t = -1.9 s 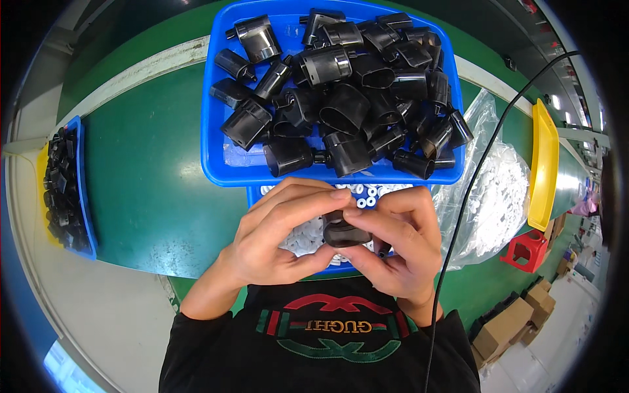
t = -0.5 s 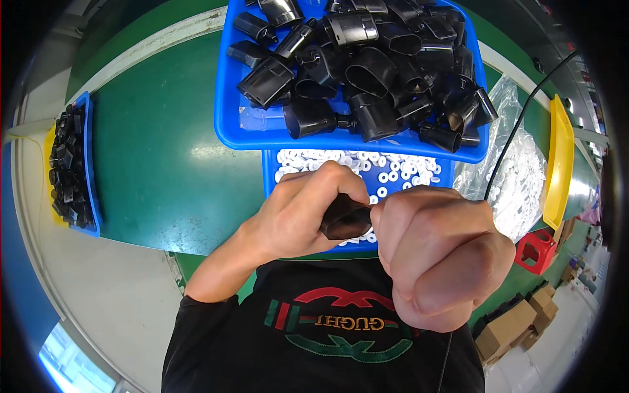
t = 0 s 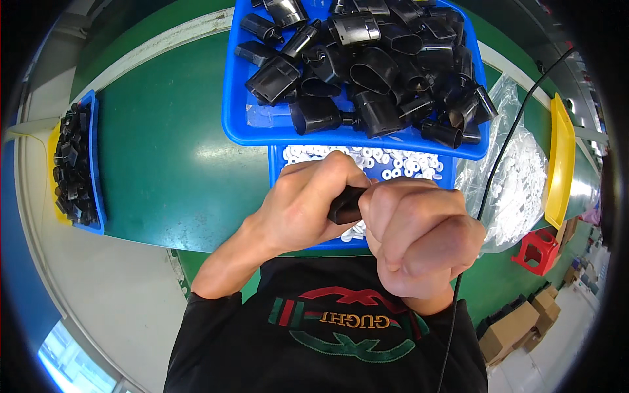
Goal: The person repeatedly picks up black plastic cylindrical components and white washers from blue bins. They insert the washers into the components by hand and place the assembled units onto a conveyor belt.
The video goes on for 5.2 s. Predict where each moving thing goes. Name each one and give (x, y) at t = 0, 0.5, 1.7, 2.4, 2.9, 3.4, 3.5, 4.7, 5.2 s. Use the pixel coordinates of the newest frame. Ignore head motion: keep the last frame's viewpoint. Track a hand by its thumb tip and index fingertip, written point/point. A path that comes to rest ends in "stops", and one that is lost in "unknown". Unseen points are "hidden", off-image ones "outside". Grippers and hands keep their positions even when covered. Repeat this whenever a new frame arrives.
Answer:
black plastic housing: (347, 205) (302, 216) outside outside stops
black plastic housing: (285, 12) (285, 12) (285, 12) (285, 14) (280, 19) (274, 16) (276, 16) (345, 216) (348, 219)
thin black rod tool: (413, 196) (456, 190) (457, 190) (460, 193) (459, 193) (461, 192) (461, 192) (426, 253) (407, 245)
left hand: (373, 203)/(362, 185) (322, 186)/(307, 177) outside (280, 27)/outside (279, 35)/(276, 1) (282, 41)/(292, 2) (281, 44)/(293, 5) (367, 235)/(359, 199) (369, 230)/(359, 201)
right hand: (363, 267)/(406, 266) (432, 250)/(439, 250) (388, 185)/(396, 175) (389, 186)/(393, 173) (390, 188)/(392, 174) (393, 184)/(403, 183) (392, 185)/(403, 182) (365, 253)/(387, 227) (353, 247)/(364, 200)

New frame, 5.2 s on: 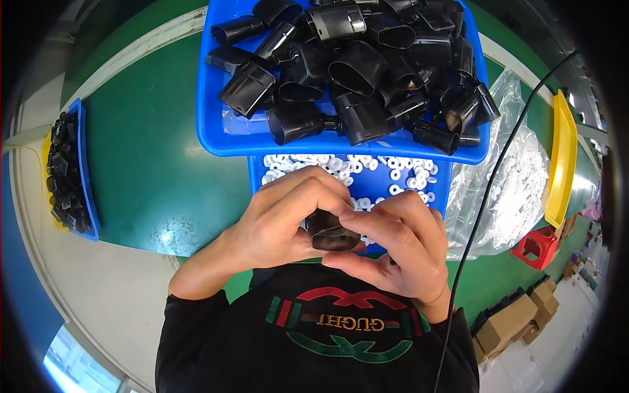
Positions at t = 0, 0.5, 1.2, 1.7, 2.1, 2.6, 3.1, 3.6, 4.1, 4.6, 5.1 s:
black plastic housing: (332, 230) (334, 239) (326, 233) (327, 236) (327, 239) (323, 233) (268, 222) (129, 86) outside outside outside
black plastic housing: (337, 22) (337, 22) (337, 22) (337, 22) (337, 22) (337, 22) (337, 22) (337, 22) (337, 22) (331, 10) outside
thin black rod tool: (393, 260) (380, 256) (350, 244) (337, 243) (339, 244) (404, 233) (448, 223) (454, 206) (446, 201) (449, 203) (452, 204)
left hand: (355, 240)/(343, 211) (350, 239)/(351, 217) (344, 242)/(337, 219) (343, 244)/(337, 220) (342, 248)/(339, 221) (339, 240)/(335, 215) (288, 222)/(276, 210) (100, 92)/(167, 85) outside (336, 33)/(331, 2) (340, 57)/outside
right hand: (338, 258)/(346, 214) (341, 260)/(348, 228) (376, 320)/(414, 322) (358, 308)/(394, 316) (368, 321)/(386, 314) (358, 277)/(374, 292) (394, 284)/(394, 282) (374, 196)/(385, 182) (375, 197)/(379, 186) (374, 195)/(379, 189) (378, 192)/(383, 187)

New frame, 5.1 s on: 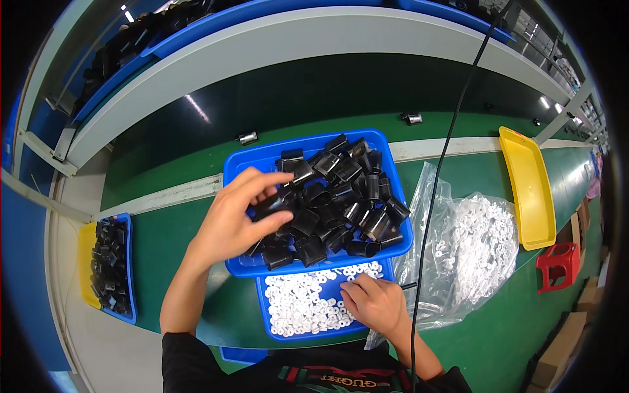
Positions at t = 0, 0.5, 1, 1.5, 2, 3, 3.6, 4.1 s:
black plastic housing: (275, 203) (273, 294) (294, 305) (293, 303) (297, 306) (294, 305) (279, 332) (311, 323)
thin black rod tool: (408, 286) (407, 284) (351, 308) (348, 307) (345, 328) (357, 330) (364, 330) (371, 329)
left hand: (289, 222)/(286, 185) (274, 311)/(289, 287) (301, 323)/(304, 297) (299, 320)/(304, 292) (303, 323)/(308, 295) (299, 321)/(300, 297) (297, 339)/(302, 327) (321, 336)/(333, 314)
right hand: (348, 293)/(349, 289) (357, 296)/(350, 287) (321, 318)/(309, 303) (320, 318)/(308, 300) (331, 319)/(314, 301) (344, 315)/(330, 303) (363, 311)/(353, 305) (403, 375)/(408, 369)

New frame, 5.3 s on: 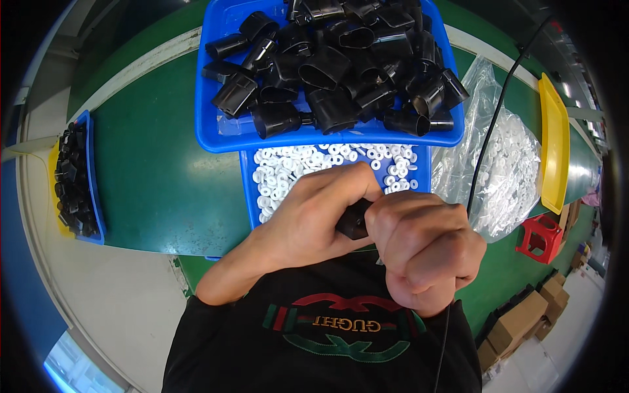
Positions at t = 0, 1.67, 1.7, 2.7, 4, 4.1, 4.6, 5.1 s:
black plastic housing: (355, 220) outside outside outside outside outside hidden hidden
black plastic housing: (227, 46) (227, 46) (227, 46) (230, 49) (284, 216) (310, 220) (321, 215) (322, 217)
thin black rod tool: hidden (438, 190) (437, 189) (436, 189) (446, 183) (447, 182) (408, 221) (399, 214)
left hand: (378, 234)/(373, 202) (341, 8)/outside (408, 96)/(461, 89) (233, 60)/(234, 30) (269, 234)/(272, 194) (293, 240)/(323, 191) (310, 243)/(321, 197) (308, 249)/(321, 195)
right hand: (385, 261)/(417, 279) (364, 192)/(366, 178) (366, 194)/(366, 180) (363, 184)/(366, 164) (365, 191)/(364, 183) (376, 200)/(375, 189) (337, 249)/(342, 211) (334, 237)/(338, 195)

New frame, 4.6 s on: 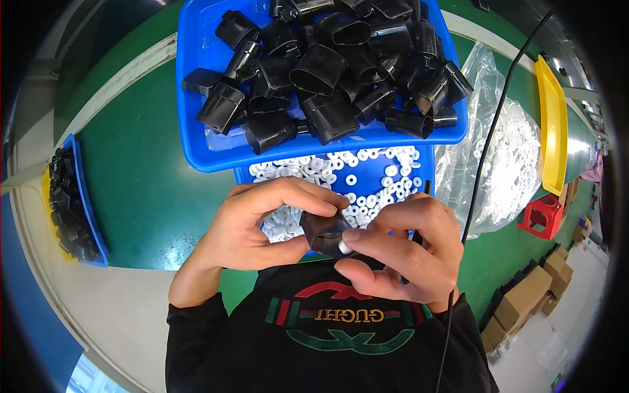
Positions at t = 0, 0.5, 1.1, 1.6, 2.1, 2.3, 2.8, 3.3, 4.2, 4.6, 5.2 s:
black plastic housing: (326, 232) (334, 233) (306, 236) (300, 229) (300, 226) (300, 227) (305, 227) (300, 232) (293, 228) (273, 228) (199, 156)
thin black rod tool: (418, 236) (407, 227) hidden hidden hidden hidden (324, 257) (317, 230) (317, 241) (317, 246) (442, 184)
left hand: (317, 261)/(325, 212) (316, 267)/(324, 210) (322, 238)/(322, 224) (321, 231)/(323, 219) (329, 229)/(317, 219) (328, 229)/(317, 219) (332, 223)/(319, 214) (325, 236)/(323, 208) (328, 234)/(316, 209) (306, 223)/(294, 204) (243, 201)/(208, 137)
right hand: (346, 265)/(350, 233) (341, 251)/(344, 214) (409, 182)/(417, 172) (396, 186)/(401, 175) (393, 192)/(397, 178) (385, 197)/(393, 188) (432, 358)/(436, 357) (338, 311)/(376, 312) (322, 268)/(359, 276) (412, 320)/(437, 326) (372, 190)/(375, 179)

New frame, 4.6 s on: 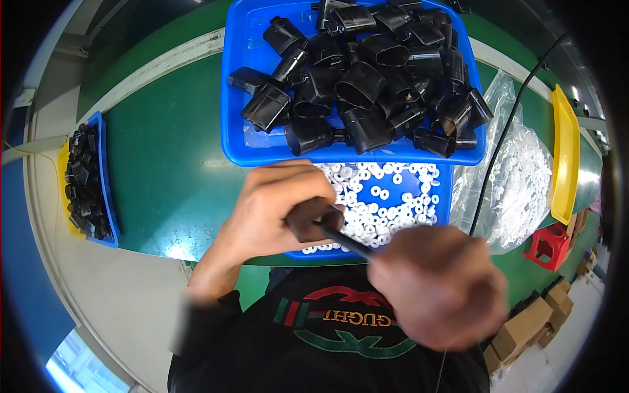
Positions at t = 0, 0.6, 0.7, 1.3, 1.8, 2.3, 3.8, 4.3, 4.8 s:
black plastic housing: (313, 220) (277, 136) (244, 63) outside outside outside hidden hidden hidden
black plastic housing: (354, 20) (354, 20) (354, 20) (354, 20) (329, 18) (305, 18) (361, 228) stops
thin black rod tool: (348, 243) (459, 203) (458, 205) (448, 198) (451, 201) (452, 200) (442, 255) (469, 214) hidden
white plastic washer: hidden hidden hidden (371, 193) (370, 197) (371, 200) (396, 244) hidden hidden
left hand: (331, 226)/(323, 206) (287, 192)/(252, 130) (238, 85)/(228, 74) outside (302, 29)/(354, 4) (293, 43)/(318, 7) (347, 245)/(366, 211) (360, 243)/(355, 218) (362, 250)/(360, 211)
right hand: (429, 319)/(451, 325) (394, 203)/(398, 193) (385, 205)/(394, 192) (376, 200)/(383, 194) (376, 203)/(384, 199) (376, 206)/(385, 200) (387, 251)/(405, 230) (379, 248)/(386, 227) (403, 214)/(411, 191)

